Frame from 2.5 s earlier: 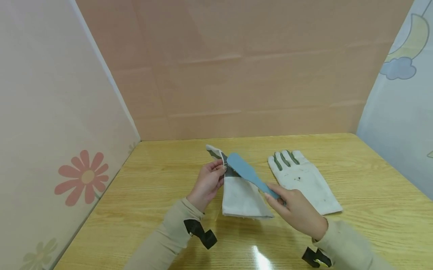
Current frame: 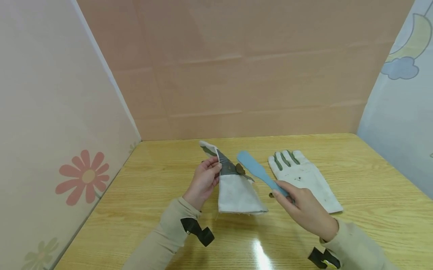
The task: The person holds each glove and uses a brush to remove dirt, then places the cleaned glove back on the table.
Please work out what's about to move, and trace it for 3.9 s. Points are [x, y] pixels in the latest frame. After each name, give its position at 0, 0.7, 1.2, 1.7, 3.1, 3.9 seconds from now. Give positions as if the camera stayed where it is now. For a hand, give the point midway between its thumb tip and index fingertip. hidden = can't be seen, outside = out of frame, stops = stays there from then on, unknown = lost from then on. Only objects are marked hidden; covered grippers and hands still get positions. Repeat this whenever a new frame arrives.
blue brush: [260, 173] [256, 173] [257, 173] [255, 172] [265, 182] [255, 181]
right hand: [276, 193] [273, 195] [273, 195] [270, 192] [280, 201] [270, 201]

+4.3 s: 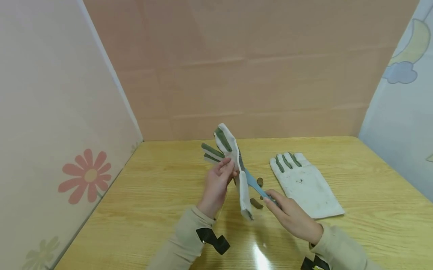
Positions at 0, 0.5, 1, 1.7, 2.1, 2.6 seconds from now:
white and green work glove: hidden [238, 169] [239, 173] [248, 174] [254, 174] [252, 179]
blue brush: hidden [251, 179] [252, 181] hidden hidden [290, 162]

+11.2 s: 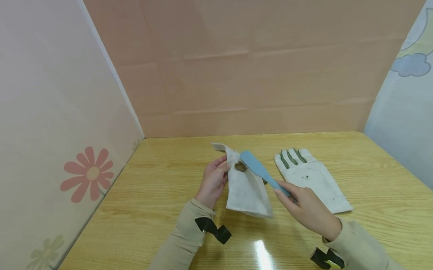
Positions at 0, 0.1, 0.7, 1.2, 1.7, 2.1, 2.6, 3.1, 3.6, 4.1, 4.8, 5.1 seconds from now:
white and green work glove: [244, 181] [245, 181] [246, 181] [247, 181] [246, 181] [247, 182] [245, 182] [244, 183] [248, 187] [250, 188] [252, 181] [256, 184]
left hand: [234, 161] [234, 162] [233, 162] [234, 162] [233, 162] [234, 162] [234, 161] [236, 163] [240, 166] stops

